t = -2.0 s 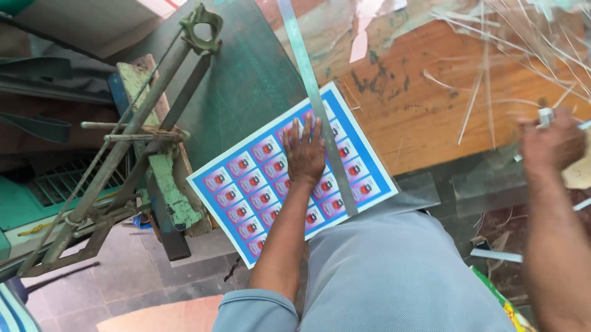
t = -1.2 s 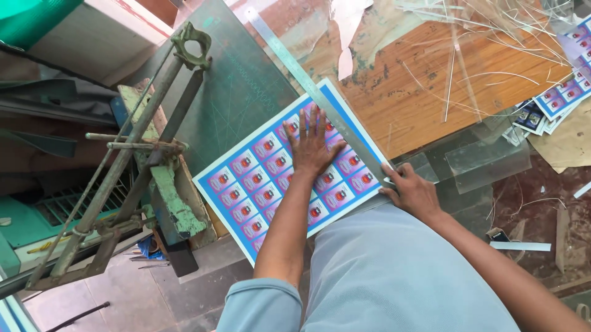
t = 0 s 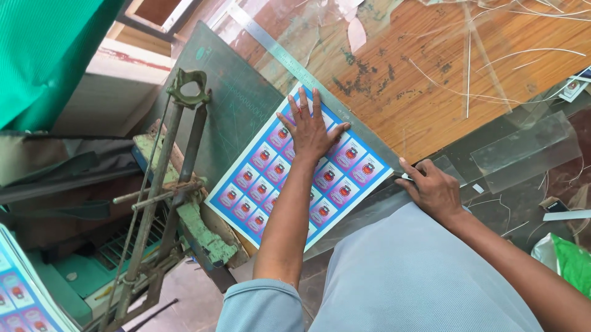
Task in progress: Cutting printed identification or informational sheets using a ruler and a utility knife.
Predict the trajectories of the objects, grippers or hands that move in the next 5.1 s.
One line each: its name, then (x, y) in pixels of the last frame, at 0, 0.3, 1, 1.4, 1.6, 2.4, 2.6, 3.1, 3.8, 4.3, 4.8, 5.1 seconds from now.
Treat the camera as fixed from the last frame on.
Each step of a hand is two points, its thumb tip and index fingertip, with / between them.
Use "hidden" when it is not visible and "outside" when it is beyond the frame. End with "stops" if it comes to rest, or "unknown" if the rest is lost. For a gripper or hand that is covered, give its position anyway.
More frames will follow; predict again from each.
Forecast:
long steel ruler: (316, 91) (315, 98) (316, 96) (316, 95) (316, 95) (315, 95) (314, 94) (313, 94) (304, 88) (299, 93) (292, 90) (289, 88)
slim white utility knife: (408, 177) (410, 182) (411, 178) (413, 179) (413, 180) (414, 180) (414, 179) (413, 179) (409, 175) (365, 124) (305, 87) (298, 81)
left hand: (349, 127)/(314, 91) (349, 128)/(324, 94) (350, 131)/(306, 89) (351, 131)/(307, 89) (351, 131)/(307, 89) (352, 131)/(304, 91) (352, 131)/(304, 90) (352, 130)/(304, 89) (352, 132)/(302, 92) (348, 135)/(297, 94) stops
right hand: (399, 186)/(401, 161) (404, 185)/(399, 163) (399, 184)/(407, 166) (400, 185)/(406, 167) (400, 184)/(407, 168) (401, 183)/(406, 168) (401, 183)/(406, 168) (400, 183)/(405, 168) (396, 178)/(398, 162) (370, 129)/(364, 120) (309, 91)/(303, 77) (304, 91)/(299, 77)

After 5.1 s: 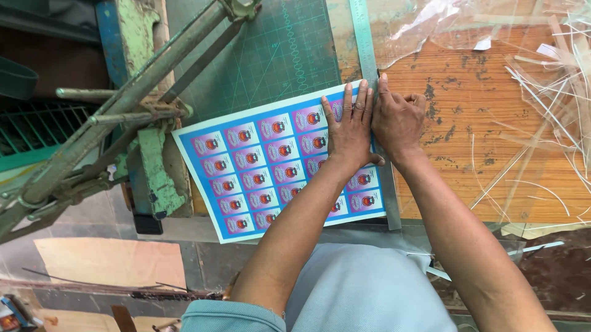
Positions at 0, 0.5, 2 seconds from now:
long steel ruler: (372, 90) (373, 92) (385, 102)
slim white utility knife: (380, 79) (381, 94) (461, 233)
left hand: (383, 166)/(369, 89) (380, 161)/(370, 87) (276, 174)/(236, 160)
right hand: (378, 97)/(384, 75) (382, 113)/(385, 88) (447, 237)/(464, 223)

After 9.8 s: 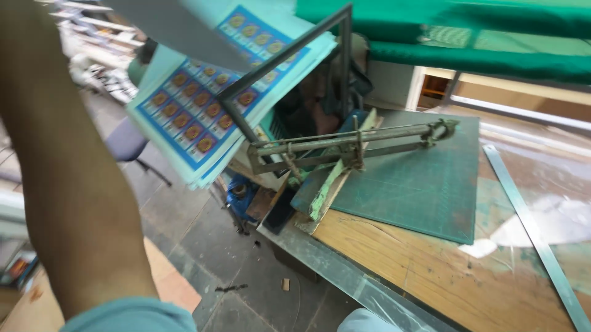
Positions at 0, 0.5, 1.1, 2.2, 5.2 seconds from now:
blue and pink printed sheet: (277, 76) (311, 90) (383, 217) (426, 206) outside
plain white backing sheet: (276, 81) (310, 95) (418, 212) (385, 206) outside

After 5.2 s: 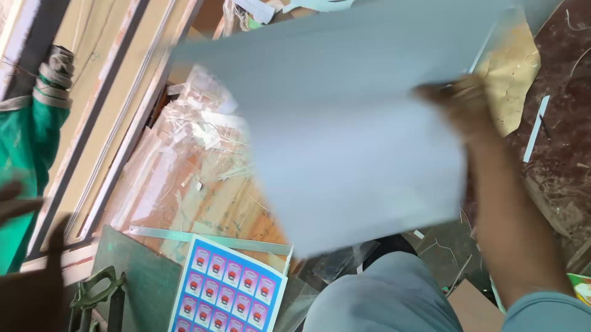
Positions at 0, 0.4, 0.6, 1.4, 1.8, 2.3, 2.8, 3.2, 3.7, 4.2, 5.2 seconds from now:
long steel ruler: (211, 241) (211, 241) (211, 241) (211, 241) (211, 241) (211, 241) (211, 241) (211, 241) (211, 241) (217, 252) (213, 280)
slim white utility knife: (288, 261) (288, 261) (288, 261) (288, 261) (288, 261) (288, 261) (288, 261) (288, 261) (283, 241) (273, 237) (282, 275)
blue and pink printed sheet: (228, 295) (232, 300) (235, 303) (236, 318) (251, 322) (246, 311) (235, 312) (223, 324) outside outside (243, 323)
plain white backing sheet: (356, 124) (400, 115) (384, 132) (354, 122) (351, 119) (372, 107) (305, 111) (305, 111) hidden hidden hidden
left hand: (107, 221)/(84, 200) (267, 288)/(236, 277) (285, 303)/(247, 291) (290, 300)/(252, 296) (291, 299)/(255, 302) (302, 331)/(262, 320) (290, 317)/(263, 306) (267, 319)/(254, 311) outside outside (255, 283)/(231, 281)
right hand: (411, 112)/(411, 111) (494, 137)/(490, 122) (470, 152)/(459, 137) (403, 132)/(413, 116) (402, 133)/(405, 122) (416, 138)/(417, 128) unknown

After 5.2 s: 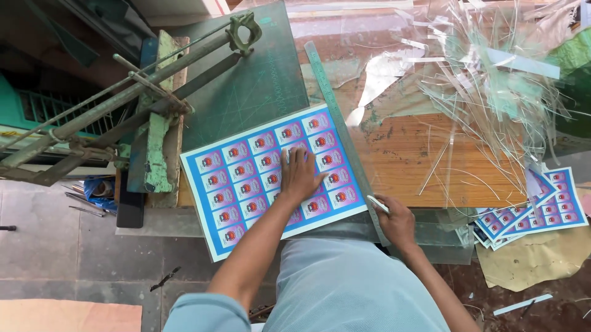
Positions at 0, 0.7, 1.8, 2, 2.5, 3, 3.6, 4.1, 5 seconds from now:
long steel ruler: (345, 140) (342, 132) (340, 125) stops
slim white utility knife: (379, 205) (389, 236) (381, 238) stops
left hand: (327, 177)/(314, 151) (348, 164)/(340, 120) (348, 167)/(330, 116) (348, 167)/(330, 116) (347, 167)/(330, 115) (348, 167)/(330, 117) (350, 166)/(341, 119) (350, 168)/(340, 119) (352, 165)/(332, 118)
right hand: (376, 201)/(378, 192) (377, 209)/(378, 206) (368, 230)/(372, 212) stops

